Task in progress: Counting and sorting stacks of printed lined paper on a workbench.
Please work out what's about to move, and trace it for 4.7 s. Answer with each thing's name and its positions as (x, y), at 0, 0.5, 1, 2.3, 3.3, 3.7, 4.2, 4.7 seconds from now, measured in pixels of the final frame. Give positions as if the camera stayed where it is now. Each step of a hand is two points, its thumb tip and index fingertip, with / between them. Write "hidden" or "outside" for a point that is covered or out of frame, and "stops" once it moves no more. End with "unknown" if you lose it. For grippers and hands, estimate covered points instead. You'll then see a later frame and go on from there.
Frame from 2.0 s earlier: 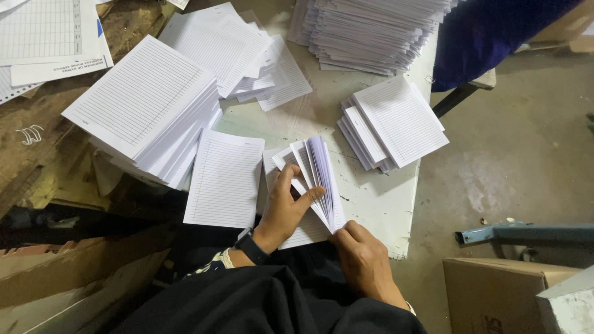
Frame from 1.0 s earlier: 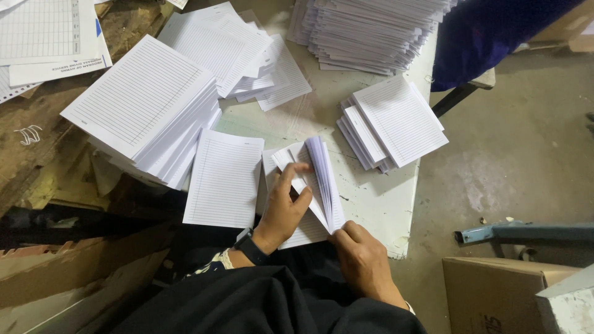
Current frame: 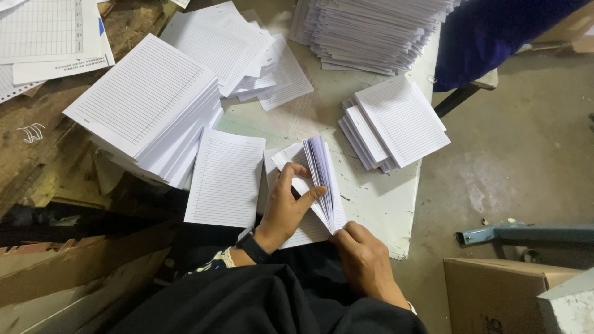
left hand: (325, 189)/(308, 175) (311, 186)/(300, 153) (326, 190)/(308, 176) (305, 183)/(298, 180) (323, 186)/(308, 179) (310, 185)/(291, 154) (325, 187)/(310, 176) (322, 186)/(308, 177)

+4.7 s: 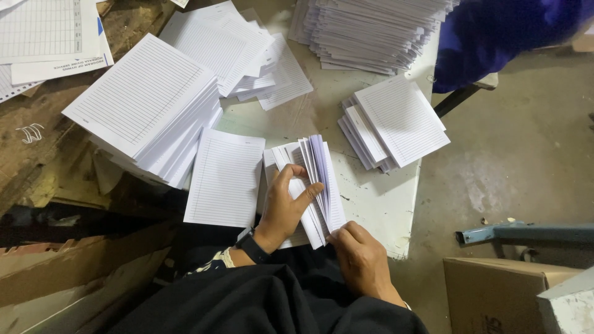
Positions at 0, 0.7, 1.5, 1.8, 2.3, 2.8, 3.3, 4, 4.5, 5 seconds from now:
left hand: (321, 185)/(308, 177) (312, 185)/(294, 159) (322, 187)/(309, 175) (322, 187)/(309, 176) (316, 184)/(306, 179) (306, 185)/(313, 177) (322, 186)/(310, 179) (306, 185)/(314, 179) (322, 187)/(310, 182) (317, 186)/(309, 182)

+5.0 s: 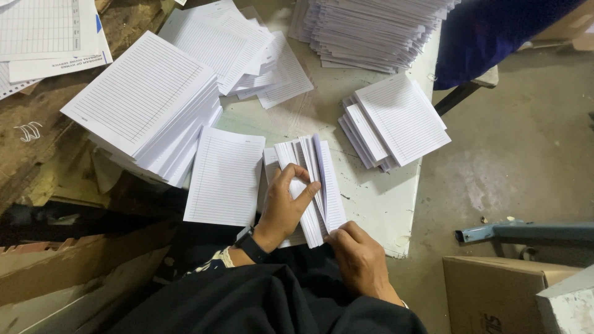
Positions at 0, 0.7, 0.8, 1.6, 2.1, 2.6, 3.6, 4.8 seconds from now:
thin bundle of lined sheets: (225, 177) (225, 177) (225, 177) (216, 177) (311, 191) (307, 224) (325, 186) (314, 192)
left hand: (317, 184)/(309, 181) (305, 200)/(292, 159) (265, 197)/(266, 185) (175, 220)/(176, 215) (296, 225)/(288, 222) (272, 198)/(279, 194) (290, 189)/(278, 180) (284, 191)/(277, 172)
right hand: (333, 237)/(330, 243) (330, 214)/(331, 192) (333, 215)/(332, 196) (334, 210)/(332, 198) (332, 219)/(336, 197) (356, 212)/(348, 193) (346, 195)/(354, 181) (361, 212)/(358, 196)

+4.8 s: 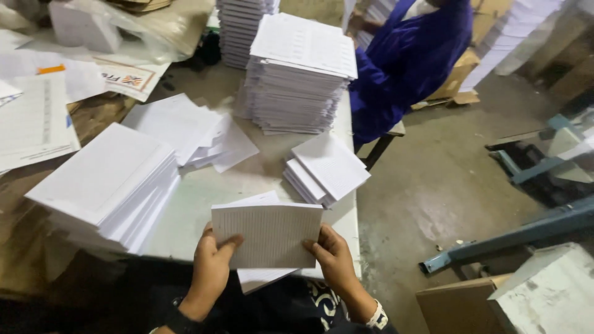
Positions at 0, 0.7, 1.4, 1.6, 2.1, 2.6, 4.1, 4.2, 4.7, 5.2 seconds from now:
thin bundle of lined sheets: (267, 236) (338, 180) (331, 163) (329, 162) (329, 164) (328, 163) (278, 235) stops
left hand: (240, 236)/(232, 222) (255, 248)/(260, 248) (222, 266)/(226, 262) (222, 266)/(225, 263) (222, 276)/(224, 271) (231, 293)/(233, 289) (247, 240)/(240, 235) (248, 241)/(241, 234) (248, 242)/(241, 235) (248, 235)/(237, 212)
right hand: (307, 242)/(303, 229) (367, 174)/(361, 166) (359, 155)/(351, 149) (357, 153)/(349, 147) (353, 147)/(351, 143) (356, 153)/(353, 146) (304, 236)/(310, 226) (303, 237)/(310, 228) (301, 238)/(306, 231) (321, 236)/(319, 227)

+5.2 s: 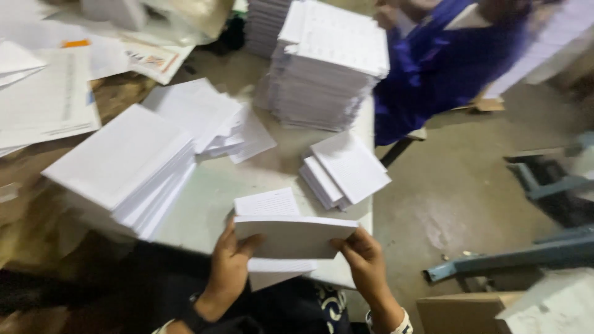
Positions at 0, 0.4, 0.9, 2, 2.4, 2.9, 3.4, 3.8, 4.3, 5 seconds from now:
thick stack of lined paper: (274, 232) (274, 232) (274, 232) (274, 232) (269, 237) (266, 239) (262, 239) (260, 240) (274, 244) (283, 282)
thin bundle of lined sheets: (294, 237) (300, 249) (367, 171) (345, 165) stops
left hand: (261, 234)/(252, 209) (260, 248)/(259, 244) (212, 269)/(212, 262) (239, 284)/(240, 280) (253, 273)/(251, 269) (254, 269)/(248, 267) (245, 272)/(241, 266) (247, 273)/(242, 267) (276, 283)/(265, 276) (246, 269)/(263, 279)
right hand: (336, 242)/(335, 232) (339, 253)/(341, 249) (397, 162)/(393, 156) (374, 154)/(376, 141) (341, 275)/(346, 241) (329, 287)/(336, 260) (300, 289)/(298, 278) (295, 277)/(294, 264) (298, 270)/(295, 261) (323, 279)/(314, 270)

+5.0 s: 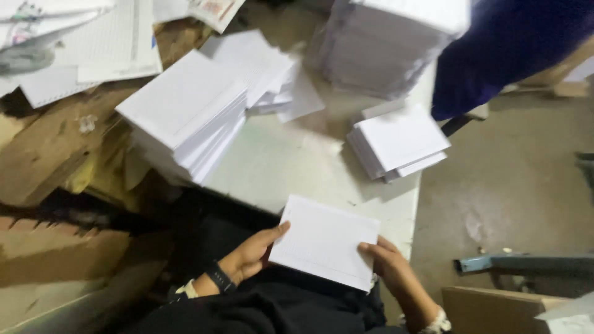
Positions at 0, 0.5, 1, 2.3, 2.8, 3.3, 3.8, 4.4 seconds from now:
thick stack of lined paper: (326, 242) (337, 196) (329, 198) (331, 201) (332, 201) (330, 199) (330, 197) (319, 200)
left hand: (288, 225)/(303, 237) (304, 201)/(306, 172) (320, 207)/(300, 175) (306, 209)/(294, 159) (301, 203)/(299, 170) (298, 201)/(302, 170) (294, 198)/(294, 175) (309, 165)/(306, 149)
right hand: (362, 246)/(353, 237) (363, 217)/(385, 191) (338, 213)/(366, 191) (349, 216)/(372, 177) (351, 216)/(373, 183) (352, 214)/(363, 184) (363, 213)/(373, 186) (354, 215)/(365, 210)

